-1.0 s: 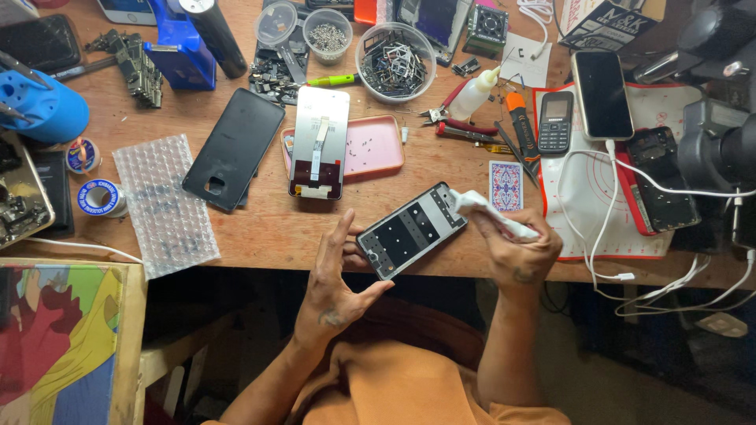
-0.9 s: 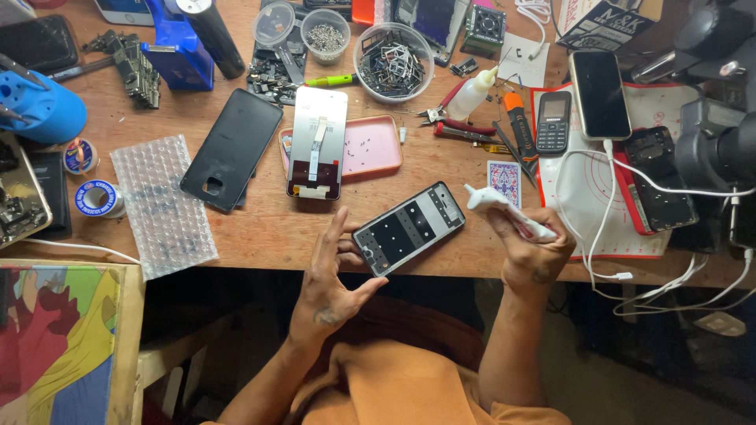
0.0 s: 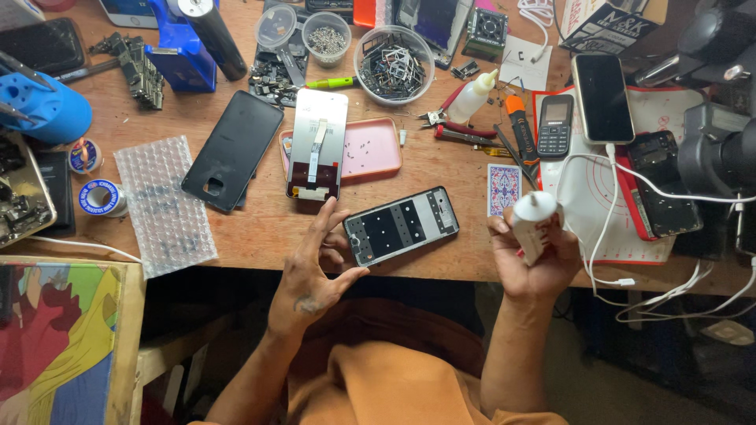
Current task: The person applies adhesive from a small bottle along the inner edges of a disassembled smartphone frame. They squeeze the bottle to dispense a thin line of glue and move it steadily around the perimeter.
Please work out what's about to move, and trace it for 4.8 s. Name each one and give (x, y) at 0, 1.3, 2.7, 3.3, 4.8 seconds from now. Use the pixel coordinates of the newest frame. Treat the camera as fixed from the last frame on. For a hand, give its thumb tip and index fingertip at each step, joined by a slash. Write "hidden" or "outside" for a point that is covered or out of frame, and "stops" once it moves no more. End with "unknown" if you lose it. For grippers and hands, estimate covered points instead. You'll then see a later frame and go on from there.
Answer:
white glue tube with red lettering: (533, 224) (549, 201) (492, 163) (422, 179) (428, 185)
small white glue cap: (402, 137) (402, 137) hidden (375, 173) (381, 185)
left hand: (368, 272)/(329, 197) (270, 215)/(267, 219) (397, 129)/(396, 118) (369, 178)/(370, 169) (381, 186)/(386, 178)
right hand: (560, 233)/(556, 213) (541, 224)/(545, 195) (490, 169)/(496, 149) (421, 187)/(420, 164) (427, 193)/(427, 168)

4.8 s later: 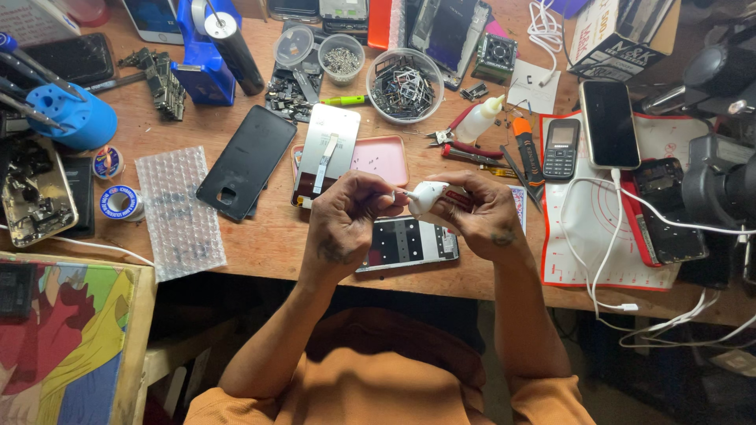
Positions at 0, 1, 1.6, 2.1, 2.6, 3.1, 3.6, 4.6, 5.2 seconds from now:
white glue tube with red lettering: (432, 199) (415, 199) (381, 201) (356, 224) (300, 217) (174, 140) (168, 144) (154, 162) (154, 162)
small white glue cap: (386, 198) (386, 199) (359, 203) (323, 215) (274, 184) (173, 89) (163, 110) (151, 115) (151, 115)
left hand: (386, 199)/(391, 192) (380, 188)/(375, 199) (357, 200)/(353, 200) (329, 203)/(330, 208) (285, 212)/(282, 185) (156, 108)/(157, 84) (176, 116)/(162, 106) (314, 234)/(316, 228) (322, 247)/(328, 232)
right hand: (431, 207)/(432, 183) (416, 210)/(419, 184) (389, 210)/(389, 185) (365, 221)/(359, 197) (333, 234)/(329, 200) (379, 226)/(377, 215) (366, 240)/(367, 233) (353, 243)/(359, 238) (322, 246)/(324, 241)

